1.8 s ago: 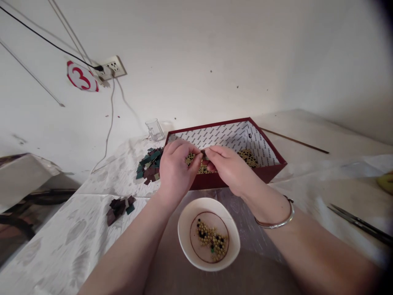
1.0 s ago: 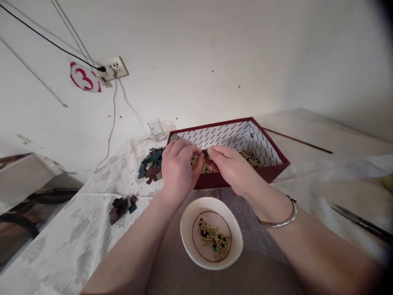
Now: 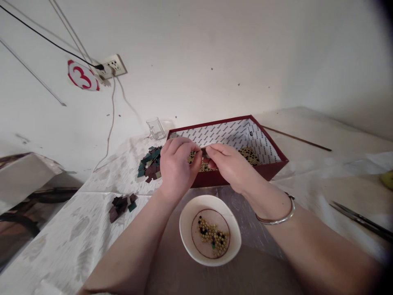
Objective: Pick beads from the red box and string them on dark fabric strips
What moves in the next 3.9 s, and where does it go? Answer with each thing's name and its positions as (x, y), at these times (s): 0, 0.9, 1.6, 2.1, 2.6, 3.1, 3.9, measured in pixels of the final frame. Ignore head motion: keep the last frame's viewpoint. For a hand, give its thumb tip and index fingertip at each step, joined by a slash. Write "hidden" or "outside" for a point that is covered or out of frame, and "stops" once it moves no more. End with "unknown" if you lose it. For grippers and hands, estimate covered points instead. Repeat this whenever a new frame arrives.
small brown and green fabric strip: (204, 152) (204, 148) (202, 150) (200, 151) (199, 149) (196, 151) (196, 151)
left hand: (198, 152)/(199, 151) (212, 204)/(215, 207) (202, 154)/(197, 144) (203, 156)/(203, 152) (200, 153)/(201, 157) (196, 151)/(199, 159) (196, 150)/(198, 159)
right hand: (207, 149)/(208, 161) (209, 144)/(208, 156) (208, 144)/(207, 158) (206, 144)/(204, 158) (200, 146)/(200, 158) (197, 150)/(199, 161) (196, 152)/(197, 160)

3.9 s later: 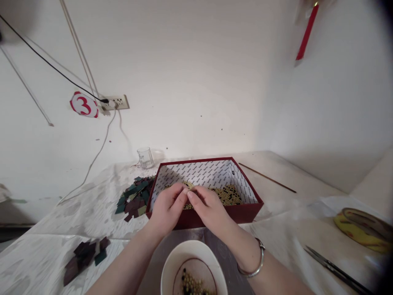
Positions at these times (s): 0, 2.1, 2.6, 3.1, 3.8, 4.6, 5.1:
small brown and green fabric strip: (187, 191) (197, 202) (197, 201) (195, 193) stops
left hand: (187, 191)/(188, 199) (194, 194)/(186, 207) (194, 193)/(189, 206) (189, 190)/(186, 201) (190, 196)/(190, 200) (194, 198)/(189, 201) (191, 198)/(189, 199)

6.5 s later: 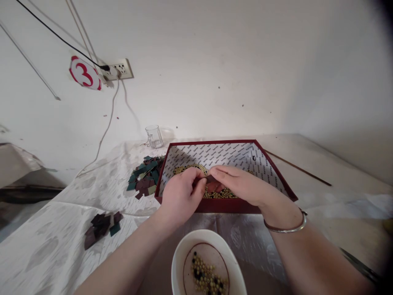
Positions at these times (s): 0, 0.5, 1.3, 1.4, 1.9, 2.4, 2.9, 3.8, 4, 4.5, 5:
left hand: (202, 181)/(203, 185) (204, 180)/(204, 185) (202, 180)/(201, 185) (202, 178)/(200, 184) (204, 181)/(203, 185) (204, 182)/(202, 188) (204, 181)/(201, 188) (197, 176)/(203, 173) (199, 182)/(208, 170) (202, 183)/(201, 186) (202, 181)/(202, 168)
right hand: (210, 173)/(210, 185) (211, 179)/(209, 183) (209, 181)/(208, 182) (209, 180)/(209, 181) (211, 177)/(212, 183) (210, 179)/(213, 185) (209, 178)/(209, 183) (212, 170)/(210, 177) (212, 171)/(213, 182) (213, 166)/(211, 175) (210, 173)/(212, 181)

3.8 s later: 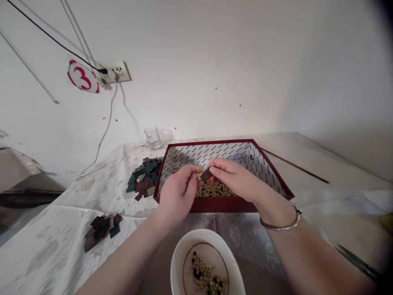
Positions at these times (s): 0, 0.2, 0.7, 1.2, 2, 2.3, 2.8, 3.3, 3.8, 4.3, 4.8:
left hand: (195, 177)/(201, 174) (197, 182)/(206, 171) (200, 184)/(199, 187) (200, 181)/(200, 168) (200, 179)/(202, 184) (200, 179)/(202, 184) (200, 178)/(202, 183) (199, 179)/(199, 189) (198, 176)/(199, 182) (198, 177)/(198, 188) (199, 177)/(200, 191)
right hand: (209, 170)/(208, 177) (209, 172)/(211, 182) (210, 167)/(209, 176) (208, 174)/(210, 181) (209, 171)/(212, 182) (208, 174)/(212, 182) (208, 175)/(209, 182) (208, 176)/(210, 185) (214, 166)/(213, 175) (210, 197)/(212, 196) (215, 210)/(219, 213)

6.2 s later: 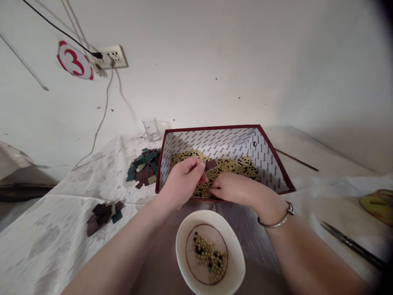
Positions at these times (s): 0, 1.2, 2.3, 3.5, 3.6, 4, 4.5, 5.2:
right hand: (213, 190)/(221, 200) (211, 187)/(219, 195) (210, 187)/(219, 192) (210, 187)/(217, 192) (212, 187)/(218, 193) (218, 190)/(216, 192) (220, 153)/(219, 157) (209, 161)/(210, 167)

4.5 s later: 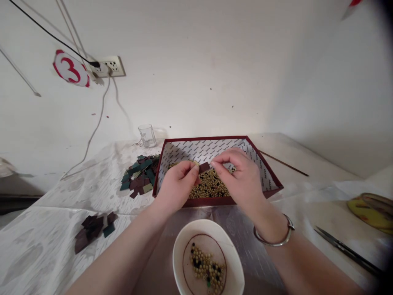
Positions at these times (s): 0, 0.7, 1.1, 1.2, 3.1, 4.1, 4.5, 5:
small brown and green fabric strip: (204, 167) (201, 172) (201, 170) (201, 170) (212, 182) (212, 179) (203, 178) (204, 175)
left hand: (198, 167)/(198, 180) (199, 168)/(199, 182) (198, 168)/(198, 181) (198, 167)/(198, 181) (207, 178)/(207, 192) (207, 176)/(207, 189) (206, 174)/(205, 184) (205, 173)/(205, 184)
right hand: (216, 162)/(216, 165) (206, 170)/(207, 176) stops

